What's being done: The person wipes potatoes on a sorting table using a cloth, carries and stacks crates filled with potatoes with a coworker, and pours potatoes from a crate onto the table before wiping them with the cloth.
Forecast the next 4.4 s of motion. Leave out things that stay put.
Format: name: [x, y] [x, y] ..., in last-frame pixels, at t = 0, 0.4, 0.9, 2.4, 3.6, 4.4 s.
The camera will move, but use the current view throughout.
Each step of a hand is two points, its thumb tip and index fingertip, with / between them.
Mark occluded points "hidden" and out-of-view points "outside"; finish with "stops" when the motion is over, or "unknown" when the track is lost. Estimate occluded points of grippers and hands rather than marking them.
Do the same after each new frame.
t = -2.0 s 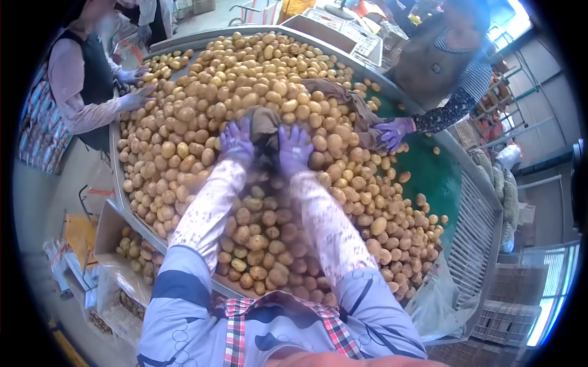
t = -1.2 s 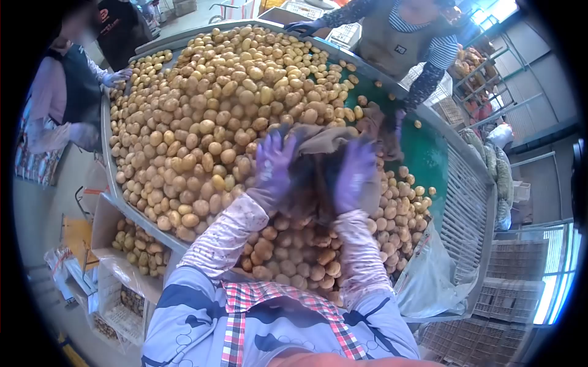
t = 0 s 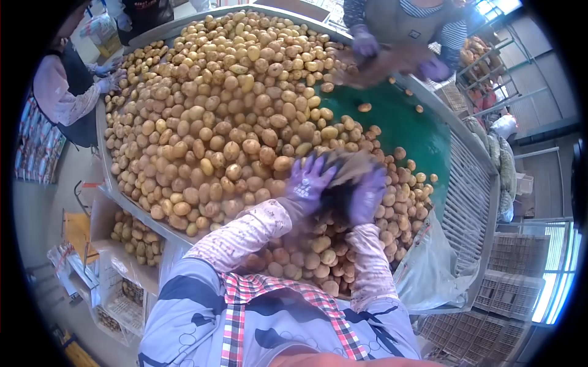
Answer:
brown wiping cloth: [342, 176] [328, 123] [271, 166] [273, 179] [255, 185] [304, 201]
large yellow potato: hidden hidden hidden [241, 171] [95, 248] hidden
left hand: [328, 187]/[329, 166] [311, 133]/[308, 114] [231, 178]/[221, 157] [230, 172]/[234, 159] [86, 257]/[88, 244] [264, 226]/[273, 195]
right hand: [355, 182]/[373, 165] [328, 113]/[339, 109] [300, 175]/[329, 150] [260, 173]/[263, 143] [259, 196]/[262, 180] [347, 216]/[350, 201]

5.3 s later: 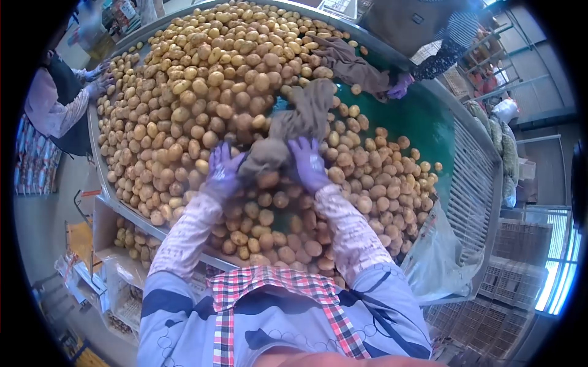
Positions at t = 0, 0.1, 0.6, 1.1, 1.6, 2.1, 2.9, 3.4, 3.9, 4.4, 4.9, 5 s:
brown wiping cloth: [289, 133] [287, 157] [315, 185] [304, 140] [326, 215] [310, 141] [306, 182] [287, 191] [298, 192] [298, 192] [292, 188] [290, 196]
brown potato: hidden hidden hidden hidden hidden hidden [233, 193] [234, 190] [232, 206] [235, 242] [223, 251] [222, 239]
round yellow potato: hidden hidden hidden hidden hidden hidden hidden hidden [247, 149] [246, 211] [231, 225] [228, 215]
left hand: [248, 176]/[245, 149] [245, 197]/[244, 175] [279, 233]/[289, 213] [262, 184]/[267, 163] [271, 257]/[281, 240] [253, 158]/[259, 138] [246, 201]/[243, 183] [212, 175]/[239, 171] [223, 182]/[241, 184] [230, 213]/[248, 194] [243, 243]/[227, 211] [240, 235]/[223, 206]
right hand: [291, 164]/[289, 143] [299, 188]/[301, 168] [320, 215]/[318, 199] [313, 170]/[318, 156] [332, 256]/[333, 240] [349, 143]/[346, 137] [277, 221]/[279, 215] [282, 156]/[284, 147] [252, 142]/[238, 149] [262, 206]/[260, 182] [314, 174]/[324, 171] [315, 189]/[323, 188]

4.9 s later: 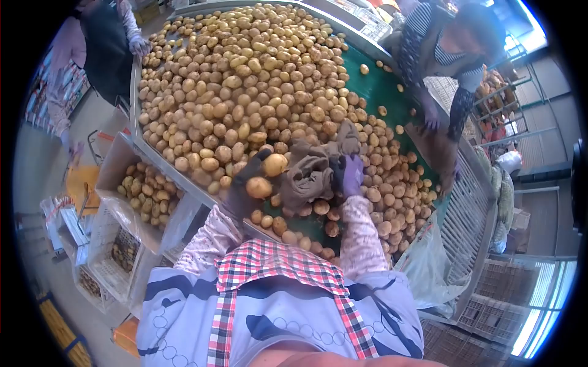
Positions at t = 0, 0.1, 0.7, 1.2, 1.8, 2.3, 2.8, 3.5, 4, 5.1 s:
brown wiping cloth: [314, 170] [311, 177] [272, 177] [287, 176] [289, 168] [286, 143] [289, 161] [275, 146] [294, 139] [283, 108]
brown potato: [259, 187] [257, 182] [241, 172] [131, 178] [255, 160] [179, 189] hidden hidden hidden hidden
round yellow potato: [275, 164] [270, 160] [247, 154] hidden hidden hidden hidden hidden hidden hidden
left hand: [280, 184]/[276, 151] [274, 182]/[269, 151] [257, 172]/[248, 150] [132, 176]/[127, 172] [254, 151]/[262, 149] [189, 185]/[184, 174] [141, 281]/[135, 281] [196, 140]/[194, 122] [201, 136]/[210, 124] [250, 122]/[246, 103]
right hand: [337, 159]/[345, 160] [335, 173]/[342, 174] [272, 186]/[272, 171] [310, 169]/[309, 160] [299, 170]/[302, 155] [304, 149]/[312, 138] [304, 184]/[318, 173] [287, 154]/[284, 139] [296, 148]/[309, 135] [285, 106]/[283, 95]

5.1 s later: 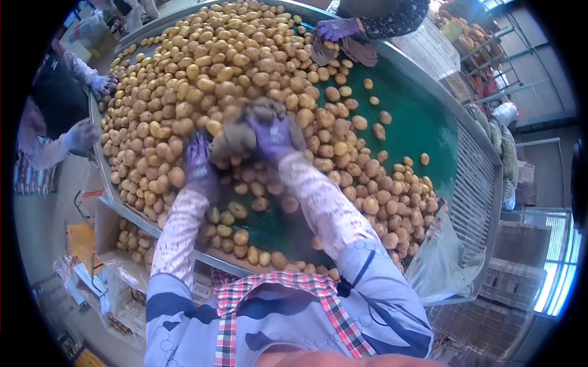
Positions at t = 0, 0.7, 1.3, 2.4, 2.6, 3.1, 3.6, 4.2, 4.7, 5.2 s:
brown wiping cloth: [253, 130] [379, 222] [297, 187] [300, 217] [261, 197] [395, 195] [396, 195] [277, 177] [374, 161] [302, 172]
left hand: [220, 157]/[210, 136] [351, 260]/[355, 244] [253, 199]/[254, 185] [243, 230]/[245, 213] [198, 194]/[198, 182] [374, 231]/[385, 210] [382, 228]/[383, 224] [203, 188]/[204, 179] [368, 181]/[369, 177] [254, 188]/[250, 177]
right hand: [253, 130]/[248, 116] [419, 232]/[429, 220] [312, 135]/[333, 129] [329, 199]/[361, 191] [292, 169]/[311, 159] [460, 185]/[466, 180] [425, 153]/[430, 146] [285, 116]/[302, 97] [425, 129]/[431, 120] [325, 82]/[331, 74]

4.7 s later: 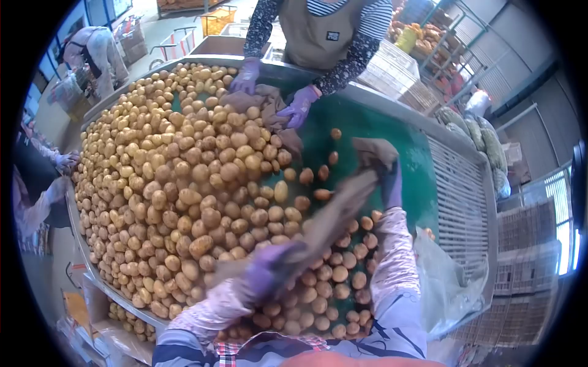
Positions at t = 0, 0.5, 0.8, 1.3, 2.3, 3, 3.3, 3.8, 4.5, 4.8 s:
brown wiping cloth: [331, 216] [256, 242] [196, 259] [224, 264] [214, 269] stops
grey-green woven sack: [446, 280] [446, 280] [446, 280] [446, 280] [438, 291] [411, 298] [424, 312] [390, 347] [185, 288] [178, 181]
left hand: [300, 259]/[304, 252] [192, 276]/[189, 264] [122, 287]/[122, 275] [186, 284]/[161, 269] [368, 263]/[362, 257] [378, 348]/[391, 339] [363, 341]/[370, 335] [333, 291]/[343, 266] [54, 239]/[51, 222] [47, 286]/[42, 273]
right hand: [380, 166]/[385, 153] [255, 145]/[263, 133] [180, 204]/[183, 184] [384, 223]/[393, 208] [380, 258]/[383, 247] [437, 283]/[443, 283] [457, 291]/[453, 287] [300, 333]/[305, 318] [308, 319]/[327, 299] [304, 321]/[329, 299]

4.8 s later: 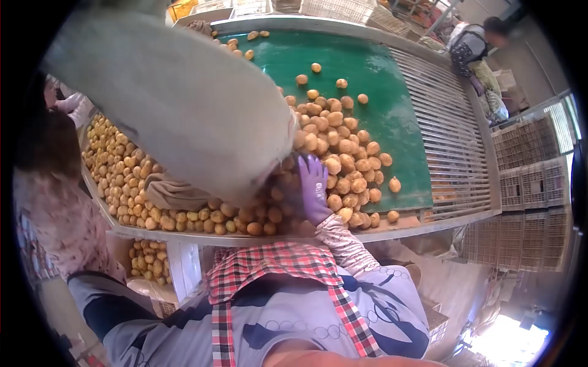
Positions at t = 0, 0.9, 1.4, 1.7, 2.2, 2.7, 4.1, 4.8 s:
grey-green woven sack: [175, 106] [492, 153] [463, 278] [481, 273] [456, 248] [474, 255] hidden hidden
white plastic crate of potatoes: [542, 138] [542, 138] [542, 138] [542, 138] [542, 138] [542, 138] [551, 146] [545, 131]
left hand: [68, 221]/[64, 216] [378, 57]/[375, 32] [438, 291]/[447, 282] [464, 264]/[469, 256] [443, 262]/[443, 260] [464, 276]/[467, 269] [544, 171]/[543, 167] [545, 157]/[543, 150]
right hand: [281, 183]/[298, 156] [488, 199]/[498, 187] [472, 284]/[473, 274] [481, 270]/[483, 267] [452, 249]/[454, 243] [467, 302]/[469, 300] [572, 181]/[574, 182] [574, 172]/[575, 175]

